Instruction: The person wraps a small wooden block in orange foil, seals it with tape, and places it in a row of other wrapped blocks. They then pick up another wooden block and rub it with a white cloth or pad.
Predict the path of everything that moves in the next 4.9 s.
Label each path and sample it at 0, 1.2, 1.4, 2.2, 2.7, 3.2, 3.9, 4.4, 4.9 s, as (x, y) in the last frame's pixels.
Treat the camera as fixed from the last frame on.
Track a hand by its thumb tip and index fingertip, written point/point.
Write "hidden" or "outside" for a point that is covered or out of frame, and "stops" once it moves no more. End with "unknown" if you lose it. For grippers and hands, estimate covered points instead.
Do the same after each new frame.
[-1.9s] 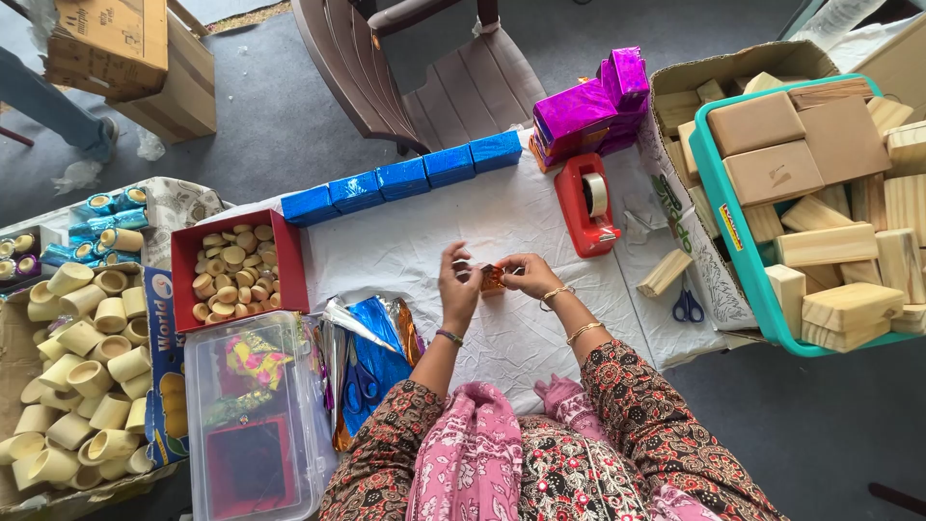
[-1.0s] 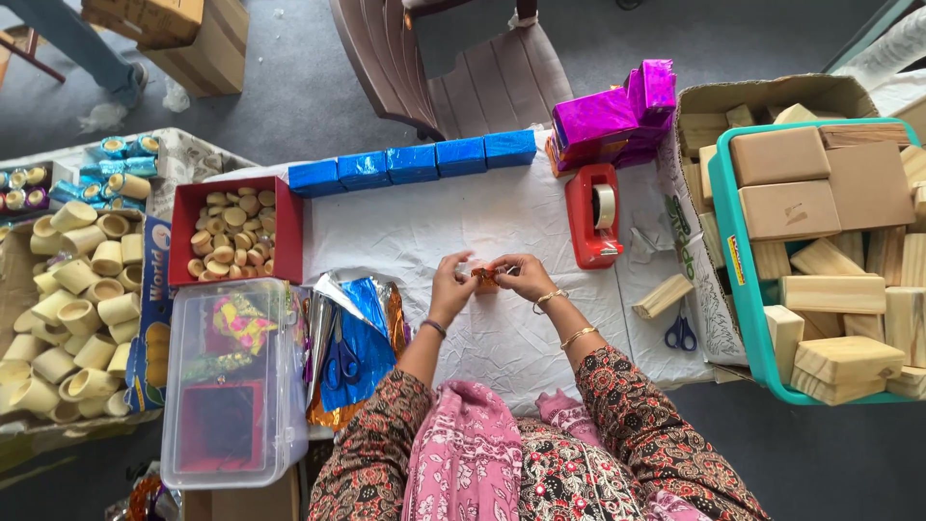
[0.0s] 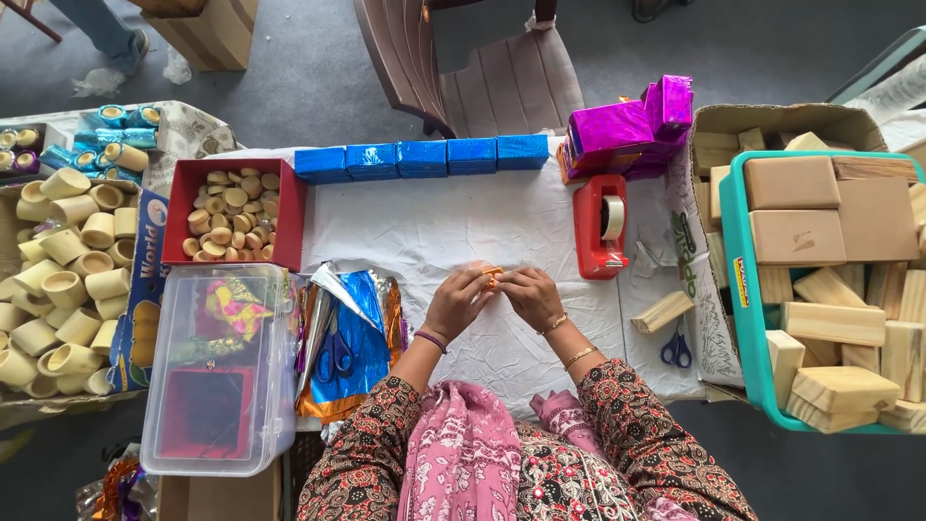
clear tape strip: hidden (613, 252) (612, 251) (618, 252) (617, 265) (618, 267) (533, 290) (508, 287) (514, 285)
right hand: (503, 289)/(496, 283) (620, 258)/(627, 252) (617, 254)/(617, 252) (622, 260)/(623, 263) (615, 266)/(629, 262) (618, 267)/(632, 269) (537, 287)/(539, 285) (512, 287)/(512, 280) (517, 289)/(520, 284)

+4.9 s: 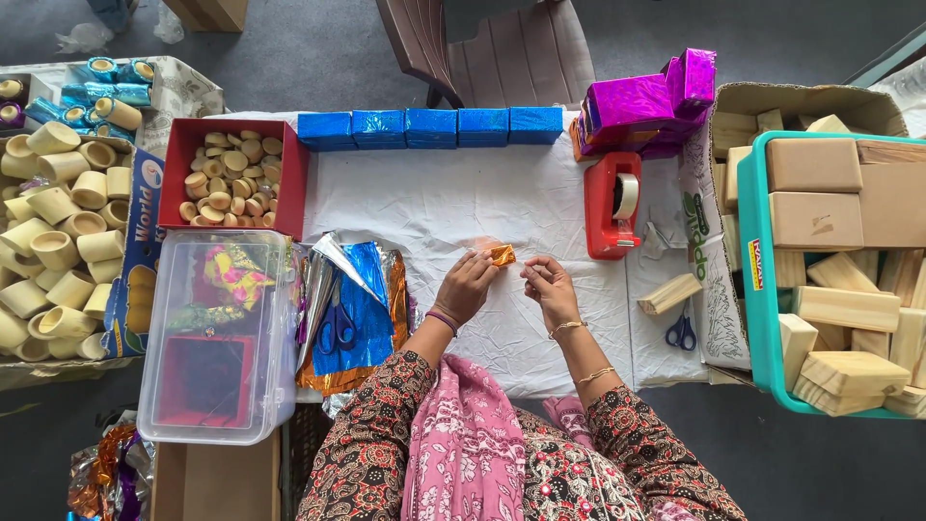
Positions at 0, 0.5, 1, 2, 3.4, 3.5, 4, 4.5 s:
clear tape strip: (522, 265) (525, 270) (546, 261) (555, 265) hidden hidden hidden hidden
clear tape strip: hidden hidden hidden hidden (631, 229) (629, 232) (624, 251) (554, 270)
right hand: (526, 270)/(528, 264) (541, 267)/(539, 270) (580, 271)/(581, 255) (579, 258)/(576, 262) (634, 238)/(633, 241) (627, 246)/(631, 243) (621, 250)/(623, 248) (557, 269)/(560, 267)

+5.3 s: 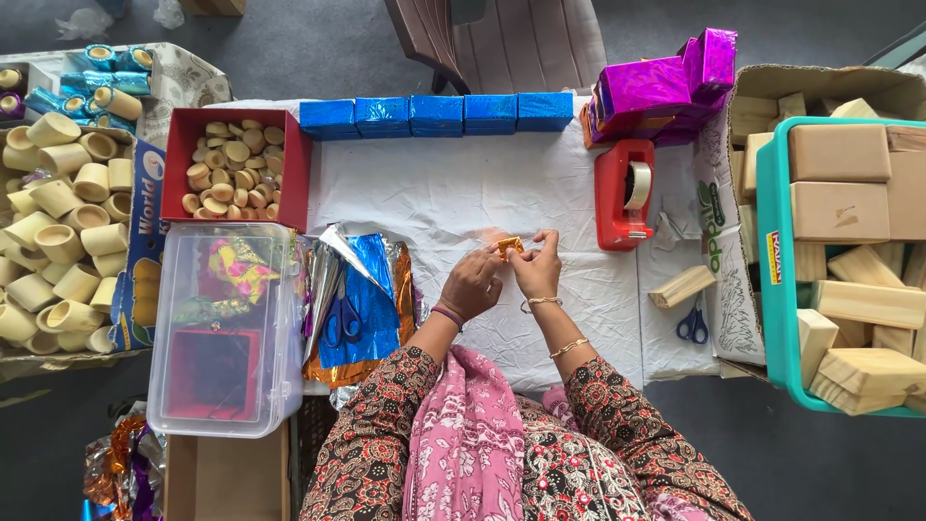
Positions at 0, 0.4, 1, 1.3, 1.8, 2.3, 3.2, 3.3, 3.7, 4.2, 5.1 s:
orange foil-wrapped block: (509, 247) (511, 249) (508, 249) (511, 250) (510, 278) (504, 277) (329, 106) stops
plain wooden block: (681, 287) (681, 287) (681, 287) (681, 287) (681, 287) (681, 287) (681, 287) (681, 287) (681, 287) (681, 287) (516, 253)
left hand: (494, 276)/(498, 260) (494, 276)/(502, 255) (489, 280)/(497, 258) (489, 279)/(497, 251) (452, 276)/(438, 256) (465, 267)/(464, 259) (459, 297)/(439, 255) (460, 298)/(442, 256) (472, 306)/(461, 270) (521, 386)/(529, 381) (486, 273)/(488, 257)
right hand: (511, 250)/(537, 241) (510, 256)/(534, 253) (512, 272)/(534, 271) (503, 267)/(511, 231) (508, 308)/(517, 268) (517, 294)/(518, 264) (348, 127)/(347, 93) (345, 124)/(346, 90) (346, 118)/(353, 59) (713, 195)/(727, 188) (523, 270)/(520, 252)

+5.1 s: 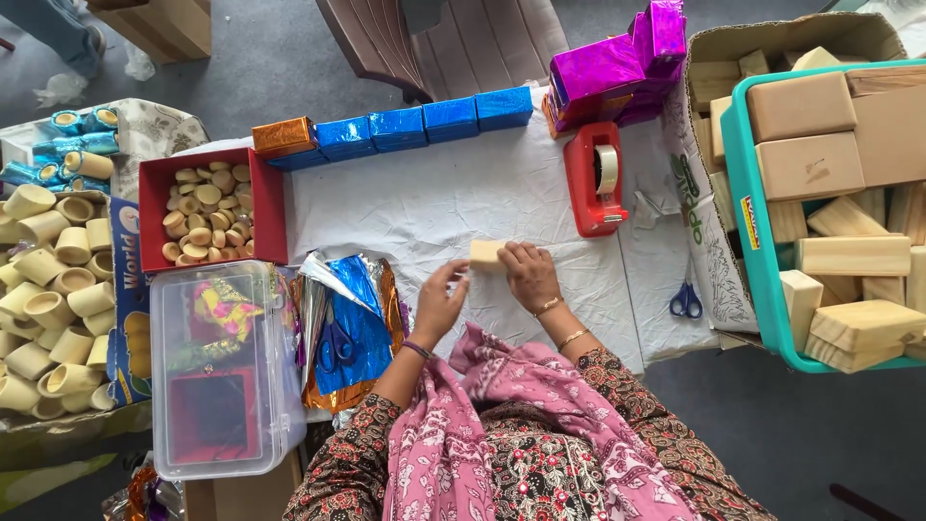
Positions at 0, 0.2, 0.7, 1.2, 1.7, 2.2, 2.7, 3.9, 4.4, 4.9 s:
small grey-white pad: (651, 210) (651, 210) (642, 214) (512, 256) (495, 249) (476, 259) (485, 265) (491, 267) (502, 261) (508, 256)
left hand: (468, 278)/(467, 261) (485, 295)/(480, 261) (479, 281)/(486, 246) (478, 278)/(477, 245) (477, 276)/(471, 250) (476, 272)/(471, 250) (475, 271)/(473, 248) (479, 273)/(476, 249) (481, 282)/(475, 253) (480, 286)/(476, 255)
right hand: (508, 268)/(501, 251) (578, 243)/(587, 240) (640, 213)/(644, 208) (514, 256)/(507, 228) (493, 261)/(495, 244) (483, 267)/(474, 251) (497, 274)/(485, 261) (500, 276)/(490, 261) (498, 273)/(495, 258) (511, 266)/(504, 245)

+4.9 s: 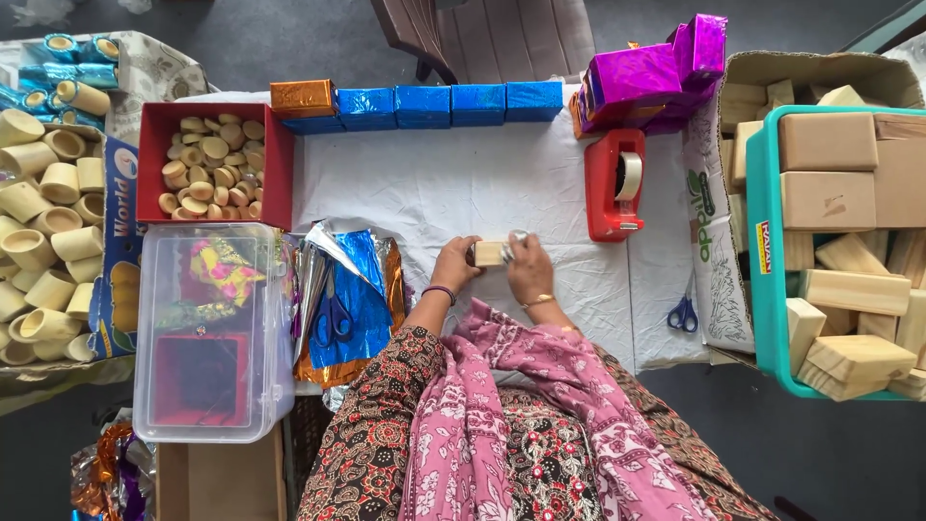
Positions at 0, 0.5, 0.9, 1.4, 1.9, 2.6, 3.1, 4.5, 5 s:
small grey-white pad: (514, 246) (491, 248) (488, 250) (501, 256) (515, 245) (519, 244) (510, 242) (481, 268) (514, 254)
right hand: (514, 256)/(510, 234) (498, 257)/(490, 236) (494, 257)/(486, 238) (508, 267)/(494, 247) (517, 257)/(510, 235) (520, 256)/(511, 236) (512, 254)/(503, 234) (493, 274)/(478, 255) (515, 264)/(508, 243)

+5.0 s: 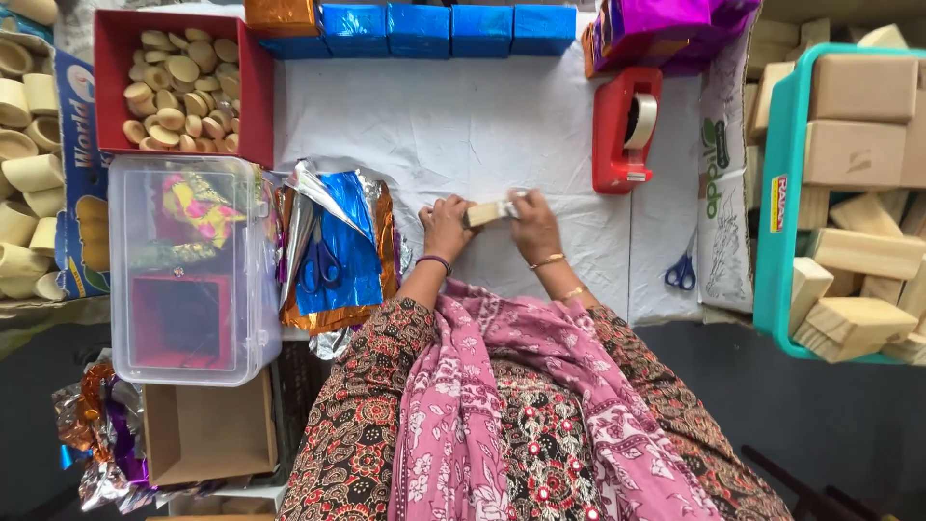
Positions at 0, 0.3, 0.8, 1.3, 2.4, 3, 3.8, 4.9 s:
plain wooden block: (489, 213) (496, 213) (491, 211) (494, 212) (494, 216) (495, 217) (507, 216) (500, 182)
small grey-white pad: (514, 204) (480, 217) (514, 204) (519, 201) (515, 201) (492, 215) (483, 224) (535, 174)
left hand: (477, 228)/(473, 204) (470, 222)/(475, 206) (481, 227)/(478, 205) (483, 232)/(478, 207) (589, 379)/(584, 373) (486, 233)/(483, 217) (483, 234)/(481, 216) (486, 200)/(481, 180)
right hand: (515, 215)/(508, 192) (491, 225)/(483, 205) (519, 213)/(509, 190) (523, 208)/(515, 189) (520, 203)/(513, 191) (496, 226)/(490, 205) (488, 233)/(481, 211) (533, 177)/(533, 154)

